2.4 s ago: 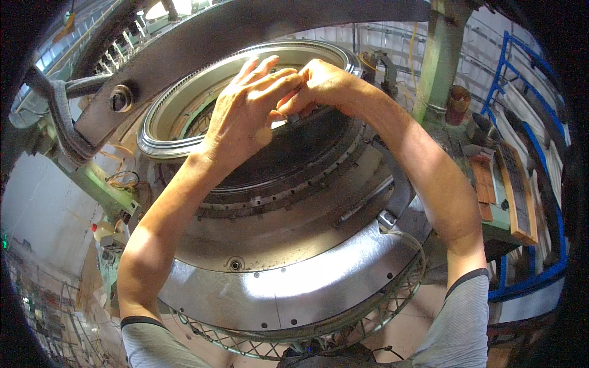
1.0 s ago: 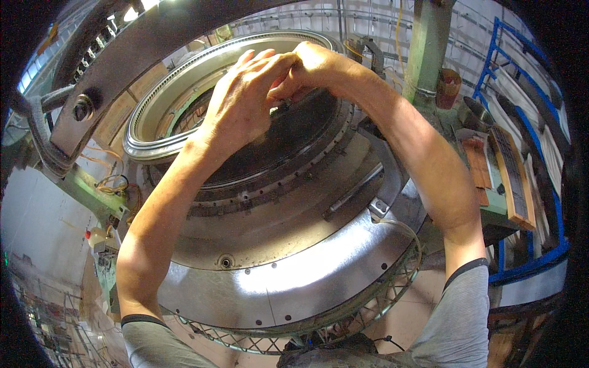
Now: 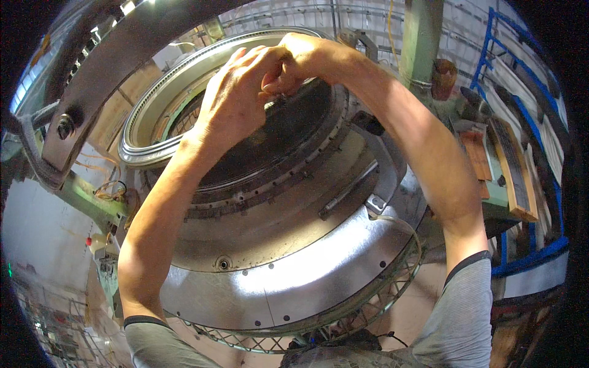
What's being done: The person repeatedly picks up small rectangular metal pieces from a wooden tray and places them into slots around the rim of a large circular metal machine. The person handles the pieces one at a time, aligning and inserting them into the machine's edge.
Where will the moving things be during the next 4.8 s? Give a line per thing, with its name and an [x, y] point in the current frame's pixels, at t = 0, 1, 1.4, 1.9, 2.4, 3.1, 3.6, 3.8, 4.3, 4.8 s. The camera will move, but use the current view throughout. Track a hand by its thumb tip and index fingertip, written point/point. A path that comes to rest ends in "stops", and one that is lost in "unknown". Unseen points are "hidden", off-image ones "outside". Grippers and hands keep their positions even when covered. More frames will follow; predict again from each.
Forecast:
left hand: [273, 88]/[286, 55] [268, 87]/[289, 57] [270, 85]/[292, 58] [275, 86]/[295, 59] [278, 85]/[298, 54] [265, 111]/[257, 85] [252, 111]/[248, 87] [245, 106]/[242, 81] [254, 103]/[251, 81] [260, 103]/[248, 78]
right hand: [268, 93]/[268, 88] [269, 95]/[269, 88] [270, 92]/[269, 85] [275, 88]/[272, 82] [279, 85]/[277, 79] [285, 102]/[277, 92] [274, 110]/[268, 103] [271, 113]/[266, 105] [281, 107]/[276, 103] [277, 107]/[257, 88]

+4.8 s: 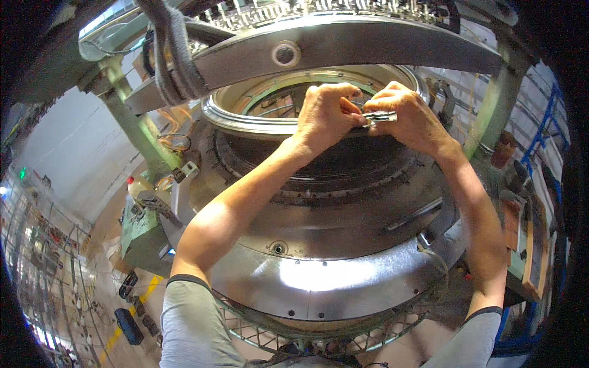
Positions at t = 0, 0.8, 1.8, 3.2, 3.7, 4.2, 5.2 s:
left hand: [363, 120]/[359, 94] [366, 114]/[364, 93] [381, 112]/[368, 99] unknown
right hand: [376, 129]/[366, 106] [385, 131]/[374, 108] [398, 128]/[393, 101] [491, 323]/[492, 320] [541, 307]/[541, 306] unknown

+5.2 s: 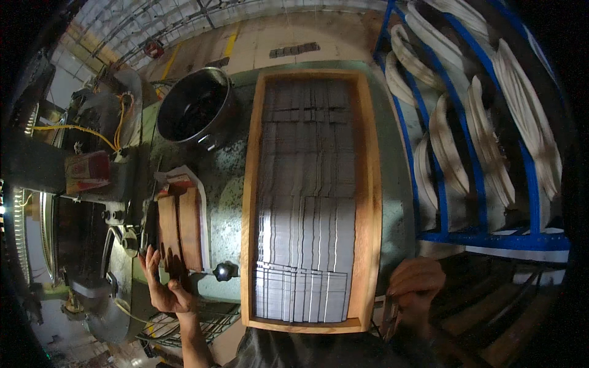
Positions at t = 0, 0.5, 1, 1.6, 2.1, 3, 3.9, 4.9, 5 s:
left hand: [171, 281]/[154, 256] [174, 276]/[155, 256] [177, 279]/[156, 256] [165, 334]/[153, 330] [135, 339]/[127, 340] [105, 325]/[99, 325] [105, 317]/[100, 313] [171, 342]/[163, 338] [190, 345]/[180, 340]
right hand: [395, 302]/[392, 291] [397, 302]/[391, 289] [411, 287]/[398, 276] [199, 345]/[205, 344] [153, 324]/[147, 325] [283, 345]/[297, 334] [331, 294]/[344, 283] [357, 222]/[370, 205] [366, 225]/[378, 209]

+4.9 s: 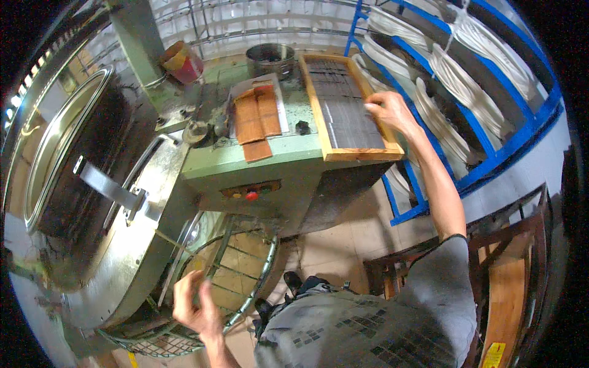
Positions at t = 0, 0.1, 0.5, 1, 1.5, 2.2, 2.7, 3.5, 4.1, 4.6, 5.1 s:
stack of thin flat metal needles: hidden hidden hidden [346, 123] [347, 123] [368, 92] [215, 255] [173, 328] [182, 321] [147, 323] [113, 318]
left hand: [204, 282]/[194, 272] [233, 274]/[223, 262] [271, 255]/[264, 239] [282, 266]/[276, 251] [278, 277]/[274, 264] [312, 219]/[281, 190] [243, 264]/[223, 253] [179, 336]/[174, 325] [188, 329]/[184, 320] [155, 331]/[147, 319] [123, 327]/[111, 312]
right hand: [368, 106]/[371, 103] [373, 107]/[375, 107] [388, 118]/[387, 112] [349, 127]/[344, 121] [354, 124]/[352, 121] [373, 92]/[369, 85] [229, 270]/[223, 263] [302, 181]/[291, 171] [277, 191]/[276, 184] [272, 187]/[278, 181] [274, 183]/[284, 182]

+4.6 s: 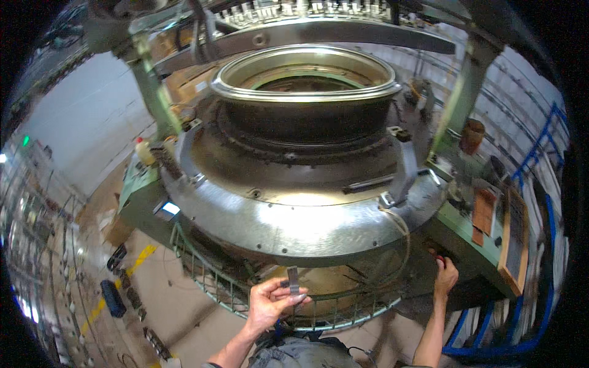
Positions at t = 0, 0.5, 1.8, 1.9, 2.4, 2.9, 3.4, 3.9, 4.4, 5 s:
stack of thin flat metal needles: [294, 284] [272, 255] [247, 294] [246, 295] [243, 290] [230, 283] [217, 265] [217, 265] [224, 295] [230, 317]
left hand: [297, 296]/[294, 280] [276, 272]/[275, 249] [248, 308]/[248, 300] [248, 308]/[248, 300] [244, 301]/[243, 293] [229, 291]/[234, 280] [215, 267]/[223, 260] [215, 271]/[223, 260] [223, 304]/[227, 293] [229, 324]/[236, 311]
right hand: [439, 260]/[443, 259] [442, 258]/[446, 262] [446, 249]/[452, 249] [447, 249]/[452, 249] [370, 290]/[370, 288] [229, 270]/[232, 270] [218, 251]/[220, 250] [217, 251]/[218, 250] [223, 282]/[223, 283] [231, 302]/[233, 301]

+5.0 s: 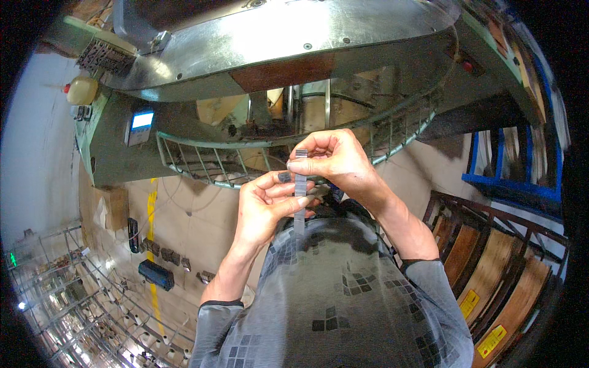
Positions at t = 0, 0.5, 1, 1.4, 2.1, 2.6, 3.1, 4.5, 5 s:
stack of thin flat metal needles: [300, 187] [309, 190] [311, 197] [316, 198] [317, 192] [323, 196] [327, 193] [322, 185] [324, 181]
left hand: [304, 196]/[301, 175] [307, 208]/[304, 184] [306, 213]/[309, 190] [308, 213]/[311, 193] [310, 211]/[313, 189] [323, 212]/[320, 189] [329, 207]/[324, 183] [316, 204]/[315, 182] [314, 200]/[316, 178]
right hand: [293, 162]/[292, 161] [305, 162]/[310, 165] [307, 167]/[318, 173] [309, 170]/[317, 176] [321, 165]/[324, 167] [328, 175]/[326, 174] [326, 175]/[324, 176] [329, 173]/[328, 166] [329, 168]/[327, 161]

